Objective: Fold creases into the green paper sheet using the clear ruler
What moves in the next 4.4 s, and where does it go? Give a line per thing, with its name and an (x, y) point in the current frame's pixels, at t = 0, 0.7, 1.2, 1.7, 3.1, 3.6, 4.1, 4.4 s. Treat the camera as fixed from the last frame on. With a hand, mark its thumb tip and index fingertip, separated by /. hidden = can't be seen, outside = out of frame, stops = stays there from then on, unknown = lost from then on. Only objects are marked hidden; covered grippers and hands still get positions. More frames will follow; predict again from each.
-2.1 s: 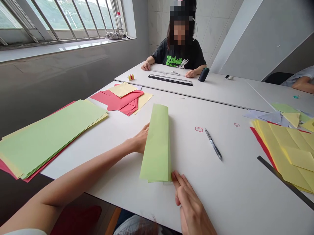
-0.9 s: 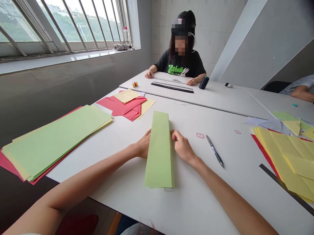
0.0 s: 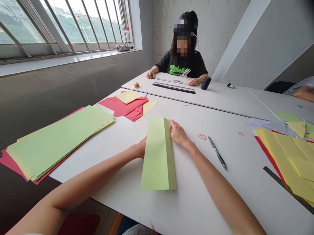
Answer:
green paper sheet: (159, 155) (170, 154) (185, 147) (189, 147) (174, 164) (172, 160) (167, 154) (167, 155)
clear plastic ruler: hidden (159, 164) (143, 144) (136, 145) (172, 167) (175, 164) (172, 158) (174, 159)
right hand: (174, 130)/(172, 129) (184, 167)/(185, 148) (201, 156)/(201, 147) (205, 156)/(203, 148) (199, 152)/(207, 142) (199, 154)/(199, 156) (198, 153)/(200, 159) (197, 154)/(200, 161)

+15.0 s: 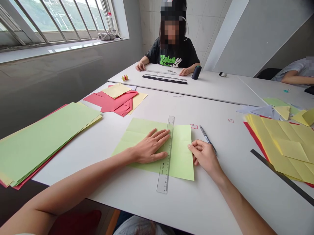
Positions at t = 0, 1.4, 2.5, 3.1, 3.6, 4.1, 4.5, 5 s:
green paper sheet: (158, 148) (158, 149) (155, 146) stops
left hand: (168, 155)/(173, 136) (168, 163)/(174, 136) (168, 163)/(172, 137) unknown
right hand: (188, 145)/(191, 151) (187, 145)/(191, 151) (175, 144)/(179, 151) (177, 146)/(178, 153) (168, 147)/(174, 154) (179, 146)/(177, 150) (173, 158)/(170, 158) (175, 144)/(168, 145)

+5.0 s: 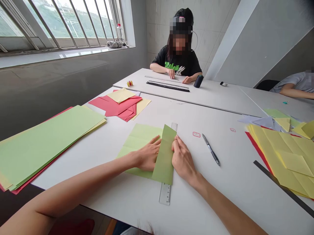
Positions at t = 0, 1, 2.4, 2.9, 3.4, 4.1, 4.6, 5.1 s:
right hand: (178, 152)/(172, 152) (179, 162)/(170, 157) (182, 196)/(169, 194) (179, 205)/(167, 203) (182, 178)/(170, 181) (183, 162)/(174, 164) (180, 151)/(172, 153) (181, 148)/(178, 147)

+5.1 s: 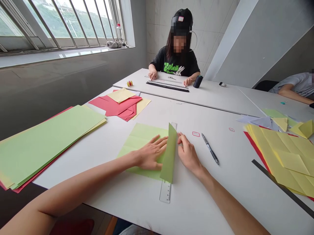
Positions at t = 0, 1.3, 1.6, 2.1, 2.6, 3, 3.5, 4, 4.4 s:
green paper sheet: (154, 151) (169, 152) (169, 152) (171, 151) (174, 148) stops
clear plastic ruler: (169, 161) (162, 150) (162, 151) (161, 152) (163, 149) (166, 150) (166, 149) (167, 150) hidden
left hand: (168, 167)/(177, 149) (166, 157)/(162, 136) unknown
right hand: (182, 147)/(178, 146) (199, 151)/(196, 151) (196, 152)/(193, 145) (196, 151)/(191, 149) (198, 151)/(200, 143) (195, 153)/(197, 143) stops

